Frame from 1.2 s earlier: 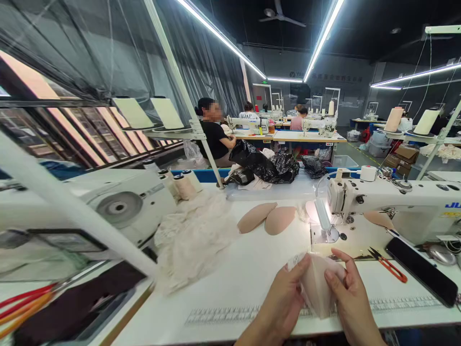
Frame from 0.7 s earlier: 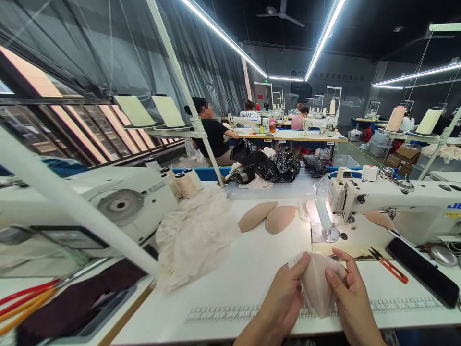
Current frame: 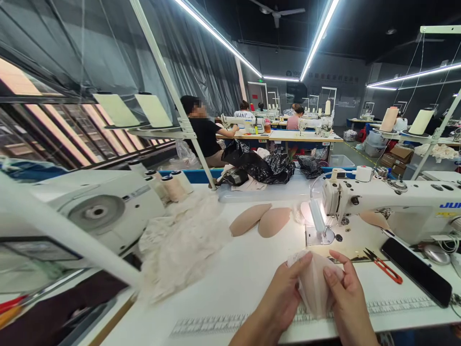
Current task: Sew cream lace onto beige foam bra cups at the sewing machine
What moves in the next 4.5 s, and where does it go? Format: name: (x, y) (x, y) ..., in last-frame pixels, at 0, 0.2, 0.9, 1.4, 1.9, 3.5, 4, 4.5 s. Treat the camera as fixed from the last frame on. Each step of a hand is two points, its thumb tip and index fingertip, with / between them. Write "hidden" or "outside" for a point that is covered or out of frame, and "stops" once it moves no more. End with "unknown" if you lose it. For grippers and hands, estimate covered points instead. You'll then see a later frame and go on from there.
lace-covered beige bra cup: (315, 283) (315, 275) (321, 272) (322, 271) (323, 270) (328, 251) (329, 246) (321, 237)
left hand: (315, 254)/(316, 257) (312, 245)/(315, 250) (296, 270)/(316, 284) (306, 267)/(318, 277) (309, 263)/(316, 273) unknown
right hand: (327, 266)/(330, 252) (318, 296)/(330, 254) (336, 248)/(330, 259) (339, 247)/(327, 249) (341, 247)/(328, 250) (343, 243)/(335, 242) (343, 241)/(334, 239) (340, 246)/(330, 248)

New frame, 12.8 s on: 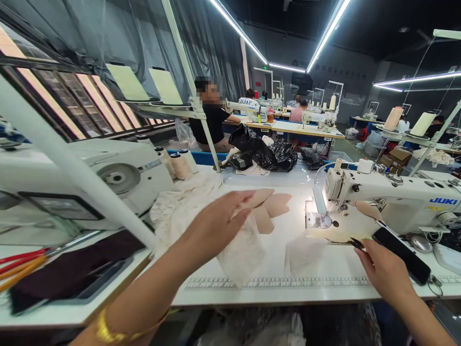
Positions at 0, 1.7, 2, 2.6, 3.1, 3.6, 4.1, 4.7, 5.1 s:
orange thread snips: (357, 244) (379, 251) stops
cream lace piece: (304, 256) (301, 267) (301, 267) (301, 271) (297, 217) (285, 239) (282, 228) stops
cream lace piece: (241, 252) (216, 227) stops
beige foam bra cup: (258, 198) hidden (260, 196) (303, 248) (300, 222) (299, 236) (309, 233) (312, 234) (313, 233)
right hand: (359, 252)/(359, 248) (314, 231)/(318, 242) (313, 229)/(317, 239) (315, 240)/(317, 243) (320, 231)/(311, 236) (322, 236)/(312, 242) (326, 239)/(314, 243) (331, 239)/(320, 246) (330, 238)/(321, 241)

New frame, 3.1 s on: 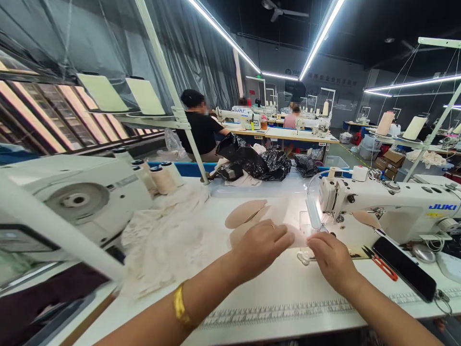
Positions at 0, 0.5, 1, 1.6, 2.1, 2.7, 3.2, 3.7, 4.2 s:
cream lace piece: (292, 231) (279, 256) (276, 243) (278, 243) (279, 241) (286, 235) (294, 231) (296, 231) (307, 249)
beige foam bra cup: (295, 237) (295, 250) (306, 246) (309, 247) (310, 246) (311, 243) (313, 242) (311, 242) (311, 248)
left hand: (284, 245)/(281, 251) (286, 224)/(290, 228) (304, 251)/(299, 262) (309, 252)/(308, 258) (309, 251)/(312, 255) (312, 247)/(313, 252) (313, 242)/(312, 247) (312, 237)/(310, 237) (295, 252)/(306, 246)
right hand: (317, 246)/(308, 252) (320, 250)/(310, 257) (325, 253)/(311, 258) (329, 253)/(318, 261) (328, 252)/(319, 256) (327, 248)/(318, 249) (328, 245)/(320, 247) (329, 245)/(320, 245) (315, 245)/(313, 239)

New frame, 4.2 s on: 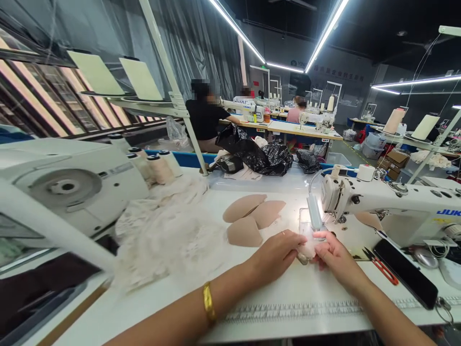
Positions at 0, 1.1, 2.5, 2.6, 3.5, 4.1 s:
cream lace piece: (305, 248) (299, 281) (302, 270) (303, 267) (321, 272) (321, 272)
beige foam bra cup: (310, 248) (305, 290) (308, 278) (309, 273) (313, 254) (313, 254)
left hand: (293, 250)/(305, 245) (300, 255)/(302, 252) (310, 249)/(310, 250) (311, 251)/(314, 250) (304, 260)/(300, 270) (305, 261)/(300, 269)
right hand: (314, 245)/(312, 238) (316, 293)/(322, 260) (321, 289)/(331, 247) (322, 292)/(334, 245) (331, 245)/(317, 245) (331, 245)/(318, 244)

